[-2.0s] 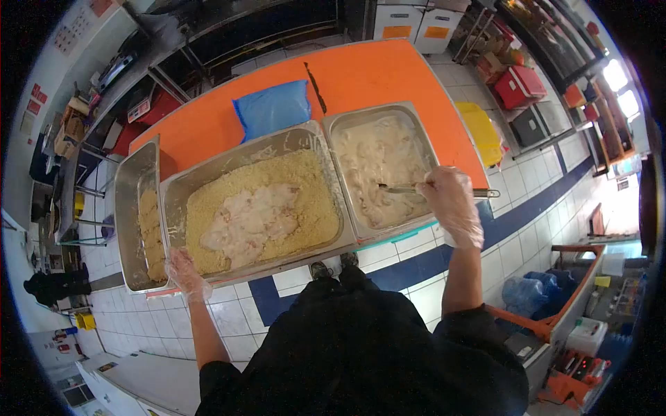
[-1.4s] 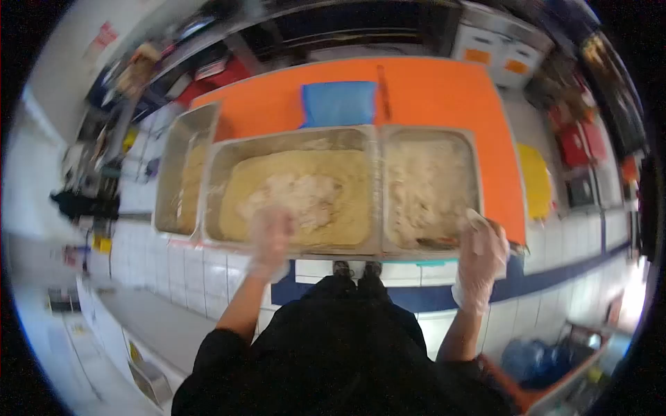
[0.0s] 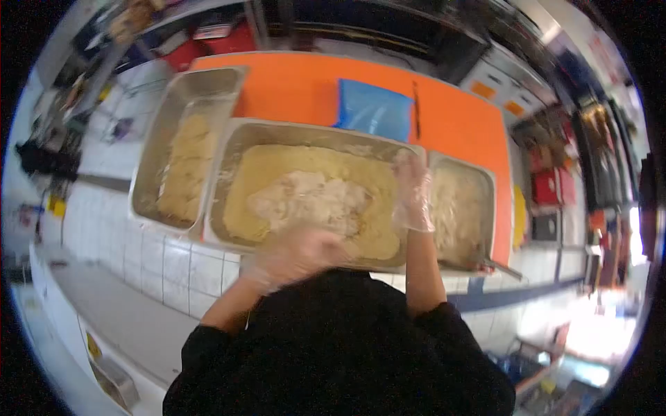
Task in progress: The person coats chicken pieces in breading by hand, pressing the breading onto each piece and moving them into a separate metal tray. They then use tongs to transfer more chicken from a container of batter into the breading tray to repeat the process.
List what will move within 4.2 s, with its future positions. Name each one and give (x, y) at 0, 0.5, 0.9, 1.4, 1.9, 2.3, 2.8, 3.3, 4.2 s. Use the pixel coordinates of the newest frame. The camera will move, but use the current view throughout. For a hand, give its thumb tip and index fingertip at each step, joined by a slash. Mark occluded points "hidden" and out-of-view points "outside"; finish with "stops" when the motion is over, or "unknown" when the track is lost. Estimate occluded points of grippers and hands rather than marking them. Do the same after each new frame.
chicken piece: hidden hidden (382, 215) (360, 187) (376, 185) (376, 185) hidden hidden hidden
left hand: (348, 255)/(332, 258) (238, 212)/(233, 211) (232, 212)/(232, 212) (233, 216)/(233, 215) (231, 211)/(232, 211) (230, 213)/(230, 214) (231, 216)/(228, 218) (232, 225)/(231, 220) (232, 252)/(224, 233)
right hand: (404, 163)/(404, 152) (385, 227)/(385, 229) (379, 204)/(388, 202) (347, 179)/(353, 169) (373, 232)/(383, 232) (376, 200)/(360, 206) (366, 179)/(374, 166) (361, 195)/(367, 181) (352, 188)/(356, 169)

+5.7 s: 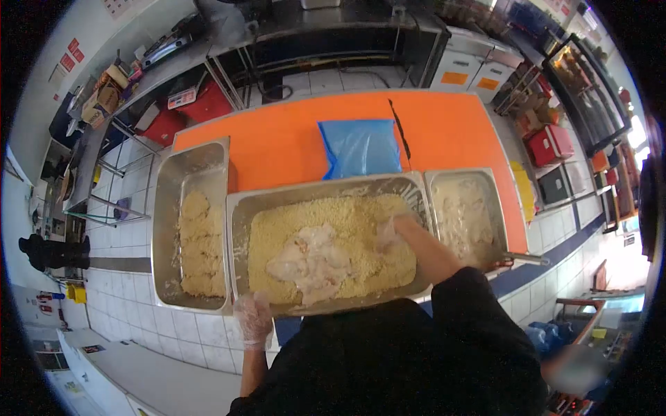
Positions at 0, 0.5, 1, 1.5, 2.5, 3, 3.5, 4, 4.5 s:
chicken piece: (383, 233) (382, 243) (328, 242) (318, 240) (207, 199) (201, 206) (192, 204) stops
chicken piece: hidden hidden (382, 225) (353, 237) (222, 194) (213, 200) stops
chicken piece: hidden hidden hidden hidden hidden hidden (375, 256) (371, 263) (386, 242)
left hand: (264, 303)/(261, 296) (325, 267)/(319, 250) (348, 250)/(333, 238) (329, 254)/(317, 224) (194, 197)/(196, 192) (203, 193)/(201, 178) (197, 203)/(188, 184) (215, 281)/(209, 265) (214, 282)/(207, 272)
right hand: (386, 251)/(389, 241) (393, 258)/(379, 228) (378, 233)/(383, 216) (350, 250)/(350, 233) (221, 192)/(223, 186) (209, 191)/(207, 183) (370, 259)/(376, 250) (378, 270)/(378, 249) (389, 279)/(379, 267)

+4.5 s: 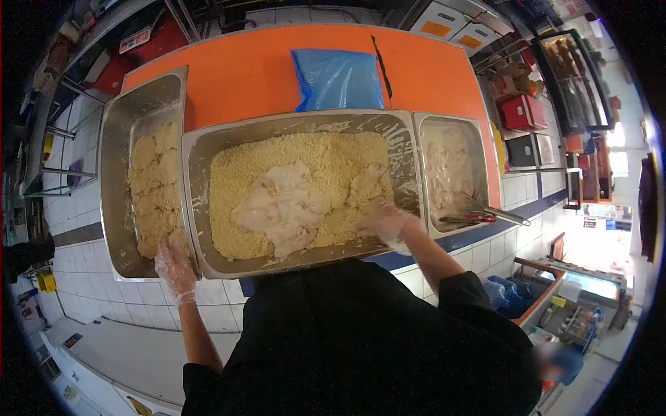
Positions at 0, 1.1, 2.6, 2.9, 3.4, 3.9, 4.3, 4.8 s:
chicken piece: (367, 185) hidden hidden (360, 185) (354, 202) (319, 188) (293, 201) (279, 196)
chicken piece: hidden hidden hidden hidden hidden hidden (354, 183) (338, 193)
left hand: (173, 244)/(165, 233) (181, 251)/(172, 239) (179, 245)/(169, 235) (168, 254)/(163, 255) (176, 261)/(169, 256) (321, 234)/(326, 191) (306, 214)/(296, 191) (293, 212)/(291, 189)
right hand: (371, 226)/(358, 213) (346, 161)/(352, 137) (338, 183)/(346, 156) (346, 189)/(354, 183) (342, 201)/(344, 205) (324, 192)/(330, 172) (347, 182)/(353, 166) (331, 202)/(326, 179)

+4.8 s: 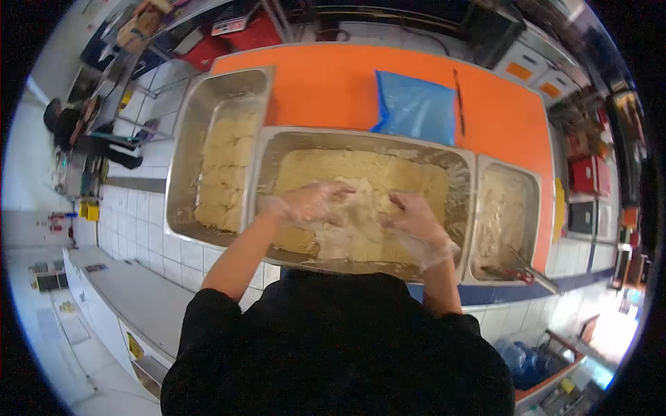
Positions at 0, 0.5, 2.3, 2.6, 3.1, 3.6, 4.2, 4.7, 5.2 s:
chicken piece: (335, 204) (251, 173) (230, 110) stops
chicken piece: (388, 215) (283, 181) hidden hidden hidden hidden hidden hidden hidden
chicken piece: hidden hidden hidden (398, 207) (398, 221) (403, 213) (414, 200) hidden hidden
left hand: (344, 222)/(348, 200) (250, 170)/(267, 167) (218, 201)/(218, 200) (220, 224)/(217, 222) (226, 222)/(224, 217) (225, 223)/(222, 219) (221, 223)/(220, 222) (225, 227)/(223, 228) (224, 234)/(223, 227)
right hand: (379, 221)/(381, 200) (289, 178)/(295, 149) (405, 211)/(403, 195) (397, 217)/(395, 199) (403, 233)/(396, 219) (402, 218)/(405, 198) (386, 226)/(381, 222) (433, 192)/(434, 197) (400, 206)/(405, 189)

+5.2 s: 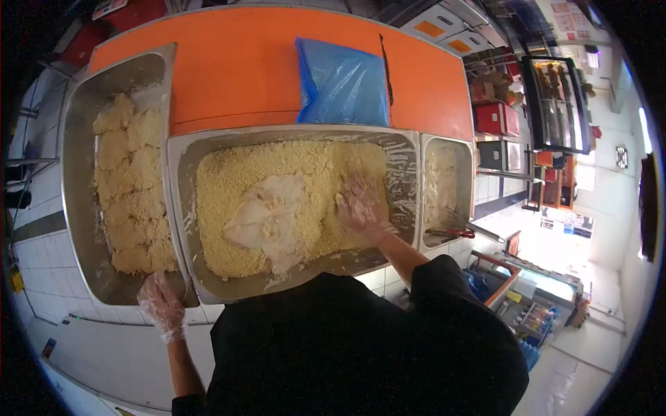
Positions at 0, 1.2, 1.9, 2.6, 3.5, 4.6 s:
chicken piece: hidden hidden (357, 216) (319, 215) (122, 231) (127, 162)
chicken piece: hidden hidden hidden (358, 190) (232, 180) (146, 103)
left hand: (161, 284)/(155, 274) (166, 286)/(154, 270) (206, 304)/(202, 294) (340, 229)/(315, 204) (123, 227)/(142, 192) (139, 155)/(140, 147)
right hand: (344, 194)/(345, 174) (332, 179)/(339, 154) (360, 218)/(347, 197) (367, 200)/(368, 188) (210, 214)/(210, 171) (331, 224)/(339, 223)

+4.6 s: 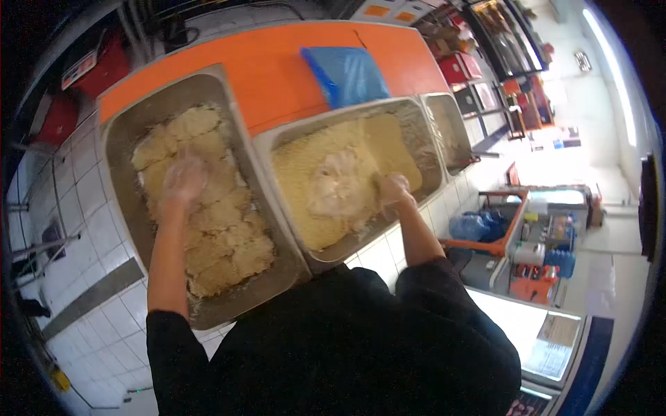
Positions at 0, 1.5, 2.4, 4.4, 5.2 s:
chicken piece: hidden (403, 146) hidden hidden (363, 195)
left hand: (202, 170)/(198, 165) (275, 257)/(261, 250) (273, 258)/(259, 254) (269, 263)/(252, 258) (381, 195)/(356, 177)
right hand: (377, 184)/(381, 182) (408, 156)/(405, 139) (386, 149)/(387, 135) (371, 159)/(371, 142) (419, 165)/(407, 150)

